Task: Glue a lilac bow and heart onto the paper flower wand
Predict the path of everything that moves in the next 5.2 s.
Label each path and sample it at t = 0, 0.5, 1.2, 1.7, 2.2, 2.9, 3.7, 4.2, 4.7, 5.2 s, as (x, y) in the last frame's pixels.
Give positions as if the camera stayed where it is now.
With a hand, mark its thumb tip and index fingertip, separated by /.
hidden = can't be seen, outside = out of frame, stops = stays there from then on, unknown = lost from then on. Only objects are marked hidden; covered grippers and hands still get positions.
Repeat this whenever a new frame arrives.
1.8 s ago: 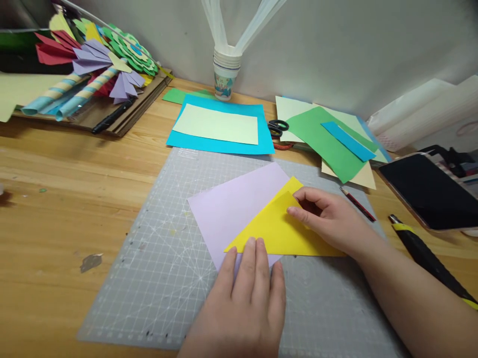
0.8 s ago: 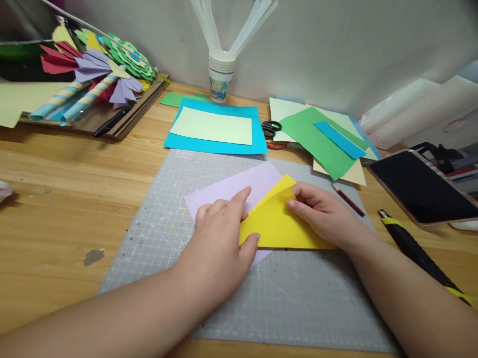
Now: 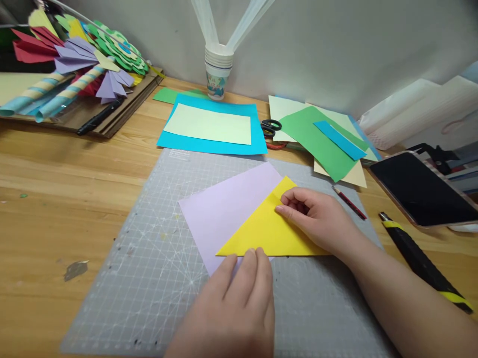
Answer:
left hand: (256, 298)/(267, 267) (263, 300)/(270, 268) (266, 299)/(271, 269) (266, 301)/(271, 267) (268, 299)/(271, 266) (273, 302)/(276, 270) (274, 302)/(279, 271) (255, 302)/(254, 271) (243, 291)/(248, 259) (246, 300)/(248, 261)
right hand: (278, 207)/(285, 212) (277, 207)/(285, 213) (277, 205)/(285, 213) (268, 209)/(293, 214) (270, 205)/(290, 214) (270, 204)/(286, 214) (269, 202)/(284, 212) (270, 203)/(285, 213) (271, 202)/(286, 213) (274, 201)/(287, 211)

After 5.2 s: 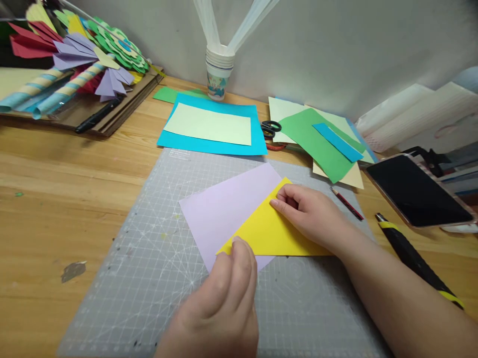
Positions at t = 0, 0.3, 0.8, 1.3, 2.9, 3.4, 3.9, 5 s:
yellow paper sheet: (274, 226) (277, 224) (294, 221) (296, 222) (308, 224) (305, 225) (298, 224) (283, 220)
lilac paper sheet: (229, 210) (229, 210) (229, 210) (229, 210) (229, 210) (229, 210) (237, 212) (234, 186)
left hand: (248, 300)/(249, 261) (243, 297)/(245, 256) (231, 298)/(238, 266) (229, 291)/(228, 283) (235, 273)/(267, 267) (187, 268)/(232, 267) (178, 242)/(197, 229) (261, 237)/(255, 206)
right hand: (274, 201)/(287, 211) (282, 200)/(285, 196) (260, 288)/(247, 247) (340, 281)/(306, 260) (332, 285)/(305, 257) (331, 285)/(305, 257) (331, 272)/(305, 254) (284, 250)/(278, 210)

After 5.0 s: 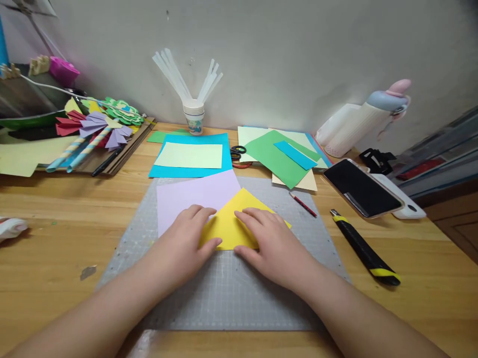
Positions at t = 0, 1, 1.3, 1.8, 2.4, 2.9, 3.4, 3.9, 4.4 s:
yellow paper sheet: (237, 223) (233, 211) (230, 239) (232, 252) (231, 252) (231, 253) (232, 252) (221, 216) (230, 230)
left hand: (218, 236)/(217, 215) (192, 232)/(210, 226) (202, 253)/(211, 255) (202, 259)/(209, 263) (198, 258)/(202, 257) (206, 255)/(209, 261) (203, 251)/(205, 260) (202, 212)/(199, 216) (210, 264)/(230, 239)
right hand: (239, 245)/(236, 216) (243, 232)/(229, 213) (248, 241)/(229, 232) (247, 259)/(231, 254) (247, 262)/(230, 253) (242, 265)/(216, 256) unknown

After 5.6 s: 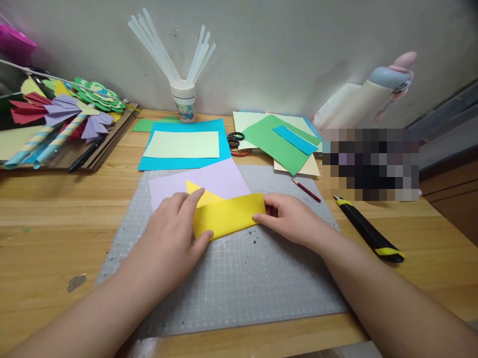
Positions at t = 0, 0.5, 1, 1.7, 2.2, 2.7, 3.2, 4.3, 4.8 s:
yellow paper sheet: (220, 212) (221, 211) (220, 210) (221, 211) (220, 211) (215, 212) (216, 227) (220, 213) (213, 213)
left hand: (206, 229)/(205, 199) (215, 242)/(235, 237) (219, 244)/(233, 238) (220, 244)/(234, 239) (219, 243)/(233, 240) (207, 233)/(208, 210) unknown
right hand: (255, 216)/(264, 218) (256, 212)/(252, 191) (246, 255)/(235, 231) (264, 243)/(262, 234) (263, 207)/(267, 213) (258, 231)/(260, 223) (267, 236)/(262, 238) (257, 226)/(264, 232) (259, 242)/(253, 244)

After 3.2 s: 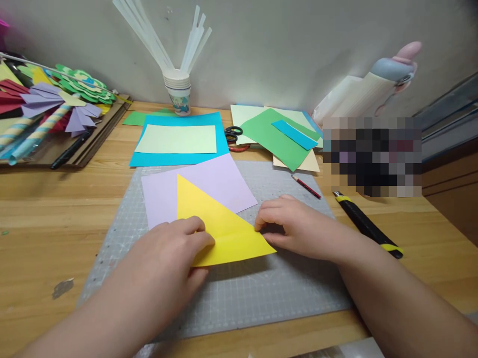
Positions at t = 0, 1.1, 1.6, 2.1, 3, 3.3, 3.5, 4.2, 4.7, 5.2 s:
yellow paper sheet: (214, 226) (218, 212) (210, 212) (197, 232) (198, 197) (197, 192) (199, 197) (201, 224) (200, 229) (213, 217)
right hand: (267, 235)/(262, 237) (257, 224)/(264, 231) (259, 241)/(252, 244) (266, 241)/(244, 256) (270, 239)/(257, 256) (246, 254)/(249, 255) (245, 250)/(249, 255) (243, 245)/(251, 251) (244, 250)/(248, 255) (243, 254)/(245, 257)

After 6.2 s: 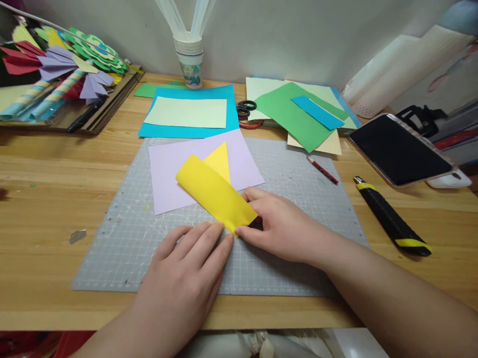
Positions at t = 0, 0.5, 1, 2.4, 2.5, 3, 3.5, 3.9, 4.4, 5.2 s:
left hand: (219, 256)/(233, 240) (220, 254)/(233, 243) (220, 253)/(233, 243) (221, 256)/(234, 240) (219, 253)/(232, 236) (221, 252)/(237, 237) (221, 255)/(238, 236) (218, 254)/(235, 249) (220, 257)/(234, 240) (197, 239)/(209, 219)
right hand: (240, 227)/(242, 227) (242, 226)/(242, 228) (240, 228)/(242, 228) (238, 230)/(242, 227) (239, 229)/(243, 226) (240, 222)/(244, 226) (242, 220)/(243, 223) (242, 220)/(243, 222) (240, 220)/(248, 235) (242, 237)/(256, 252)

